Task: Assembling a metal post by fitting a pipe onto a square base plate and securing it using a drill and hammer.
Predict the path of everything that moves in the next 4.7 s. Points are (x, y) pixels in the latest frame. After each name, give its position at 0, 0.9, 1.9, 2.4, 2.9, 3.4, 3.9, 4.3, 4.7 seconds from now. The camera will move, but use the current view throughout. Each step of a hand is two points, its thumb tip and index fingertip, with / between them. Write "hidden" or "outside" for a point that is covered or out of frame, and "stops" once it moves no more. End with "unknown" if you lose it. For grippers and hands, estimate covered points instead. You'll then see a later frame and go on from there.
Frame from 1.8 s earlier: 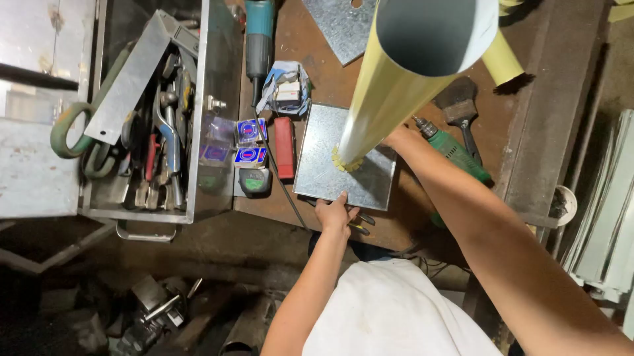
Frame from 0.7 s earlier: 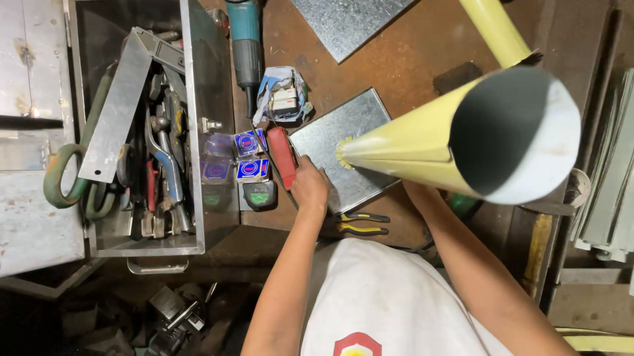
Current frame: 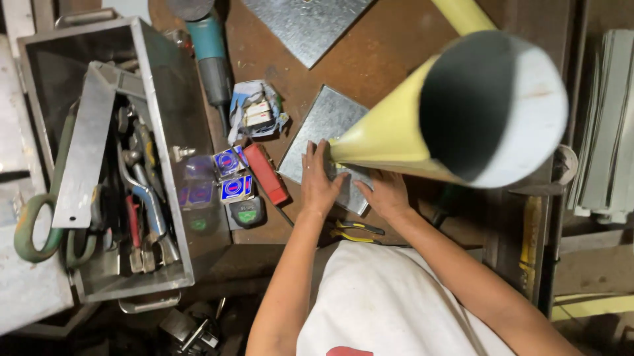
yellow pipe on square metal base plate: (357, 145) (338, 171) (354, 129) (355, 137) (345, 141) (336, 130) (348, 138) (363, 141) (363, 145)
green electric drill: (448, 198) (448, 198) (448, 198) (448, 198) (448, 198) (474, 173) (494, 186) (501, 284) (403, 221)
left hand: (344, 173)/(323, 140) (344, 172)/(339, 152) (348, 158)/(334, 128) (341, 161)/(336, 126) (327, 165)/(325, 135) (337, 158)/(328, 131) (346, 159)/(345, 139) (355, 163)/(352, 130) (356, 165)/(350, 133)
right hand: (356, 184)/(368, 161) (363, 185)/(355, 167) (364, 185)/(369, 165) (362, 193)/(375, 177) (366, 200)/(380, 188) (422, 186)/(454, 183) (443, 193)/(457, 190) (478, 269)/(488, 247) (408, 220)/(441, 200)

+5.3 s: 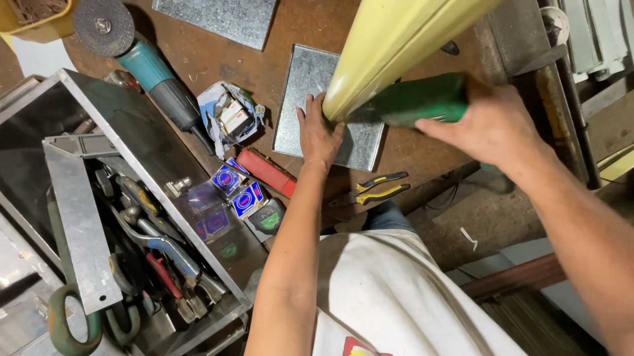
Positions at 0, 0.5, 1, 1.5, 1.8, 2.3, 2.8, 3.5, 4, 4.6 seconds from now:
yellow pipe on square metal base plate: (342, 99) (316, 99) (311, 101) (340, 88) (329, 92) (330, 91) (335, 94) (313, 125) (310, 124) (328, 109)
green electric drill: (421, 102) (437, 87) (444, 78) (444, 78) (444, 78) (444, 78) (444, 78) (444, 78) (444, 78) (447, 82)
yellow-handled hammer: (559, 114) (559, 114) (559, 114) (535, 88) (378, 155) (369, 157) (409, 139) (374, 99) (386, 14) (345, 34)
left hand: (340, 122)/(324, 93) (332, 116)/(326, 104) (328, 118)/(321, 106) (326, 121)/(312, 92) (336, 110)/(318, 75) (336, 111)/(322, 85) (344, 119)/(320, 82) (292, 126)/(301, 113) (291, 124)/(299, 108) (344, 136)/(326, 126)
right hand: (423, 130)/(447, 107) (439, 99)/(431, 101) (458, 107)/(476, 89) (509, 93)/(515, 105) (366, 125)/(362, 138) (355, 133)/(360, 143) (395, 123)/(394, 132) (366, 116)/(368, 113) (341, 27)/(346, 18) (443, 90)/(464, 82)

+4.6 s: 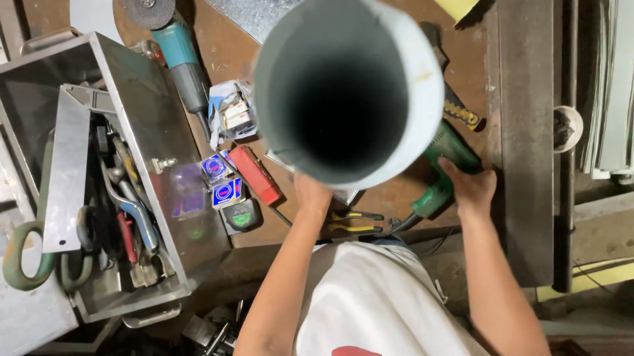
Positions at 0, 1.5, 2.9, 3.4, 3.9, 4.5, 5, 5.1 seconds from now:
green electric drill: (448, 158) (450, 227) (357, 197) (356, 194) (352, 192) (374, 183) (345, 180) (342, 179)
left hand: (337, 173)/(324, 158) (328, 163)/(315, 144) (328, 159)/(313, 130) (324, 171)/(312, 140) (329, 163)/(324, 136) (331, 160)/(324, 134) stops
right hand: (444, 163)/(468, 161) (459, 232)/(468, 209) (368, 217)/(386, 187) (369, 214)/(384, 181) (360, 211)/(378, 184) (385, 201)/(390, 181) (358, 203)/(370, 175) (357, 200)/(369, 164)

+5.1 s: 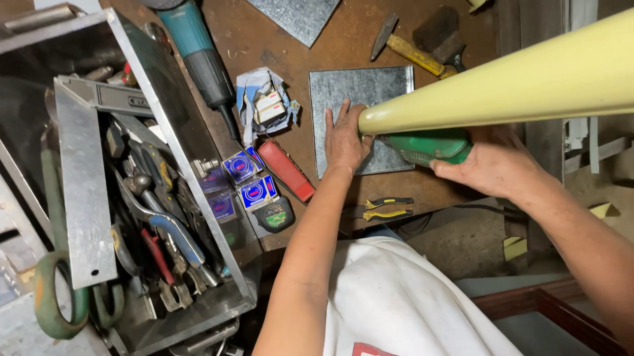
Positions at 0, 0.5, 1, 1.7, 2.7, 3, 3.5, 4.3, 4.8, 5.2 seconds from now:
green electric drill: (431, 146) (430, 142) (432, 141) (439, 149) (462, 151) (462, 151) (486, 186) (464, 159) (471, 157) (473, 157)
left hand: (368, 136)/(365, 109) (370, 135)/(365, 109) (369, 134)/(367, 106) (368, 131)/(366, 104) (368, 131)/(366, 102) (400, 144)/(385, 135) (468, 173)/(444, 164) (517, 169)/(486, 158) (513, 158)/(483, 147) (513, 157)/(481, 146)
right hand: (435, 170)/(437, 133) (438, 163)/(439, 149) (440, 169)/(431, 149) (443, 172)/(434, 151) (467, 174)/(460, 150) (468, 172)/(473, 150) (493, 208)/(493, 162) (475, 209)/(482, 156) (484, 192)/(493, 163) (488, 190)/(493, 160)

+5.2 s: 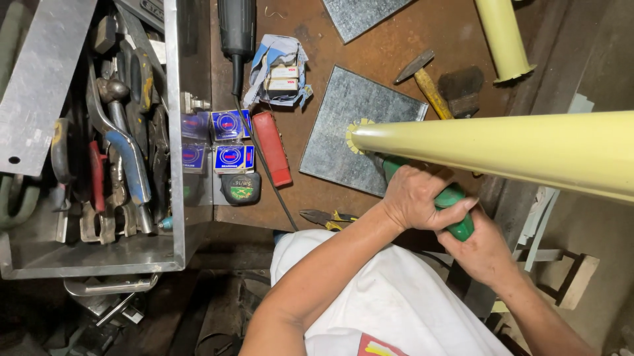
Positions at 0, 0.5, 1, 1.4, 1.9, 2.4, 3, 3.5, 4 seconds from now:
green electric drill: (439, 198) (442, 188) (449, 182) (453, 184) (451, 180) (454, 184) (440, 196) (431, 182) (422, 177)
left hand: (473, 205)/(450, 188) (472, 185)/(468, 173) (474, 179)/(454, 176) (480, 181)/(468, 164) (476, 180)/(475, 152) (485, 197)/(484, 167) (497, 222)/(455, 209) (355, 148)/(359, 114) (355, 144)/(362, 117)
right hand: (441, 233)/(453, 209) (451, 218)/(453, 197) (461, 214)/(465, 186) (466, 211)/(469, 178) (463, 211)/(465, 184) (466, 226)/(469, 203) (430, 242)/(440, 222) (431, 205)/(454, 167) (424, 195)/(443, 160)

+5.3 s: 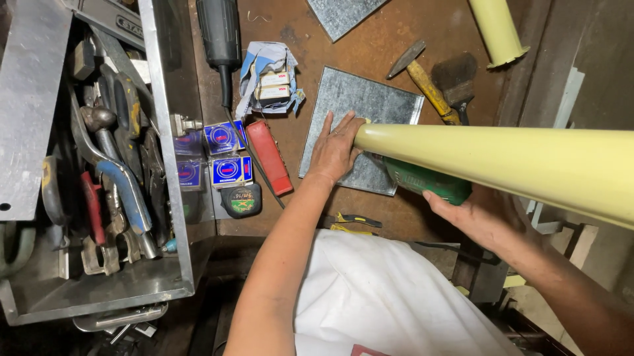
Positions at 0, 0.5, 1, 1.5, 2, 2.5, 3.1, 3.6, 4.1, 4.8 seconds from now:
yellow pipe on square metal base plate: (374, 137) (373, 137) (371, 136) (370, 133) (374, 132) (371, 135) (357, 130) (363, 111) stops
green electric drill: (429, 181) (427, 178) (426, 179) (424, 177) (427, 175) (419, 178) (469, 192) (463, 164) (469, 158) outside
left hand: (359, 148)/(364, 124) (358, 148)/(362, 124) (356, 147)/(362, 121) (356, 145)/(361, 119) (357, 144)/(363, 118) (355, 147)/(361, 120) (341, 151)/(340, 119) (335, 149)/(317, 123) (287, 162)/(272, 158) outside
right hand: (428, 198)/(443, 163) (425, 197)/(443, 162) (425, 198)/(449, 162) (462, 185)/(444, 174) (466, 176)/(439, 176) (423, 208)/(433, 180) (472, 197)/(466, 188) (474, 168)/(456, 156) (468, 174)/(484, 188) outside

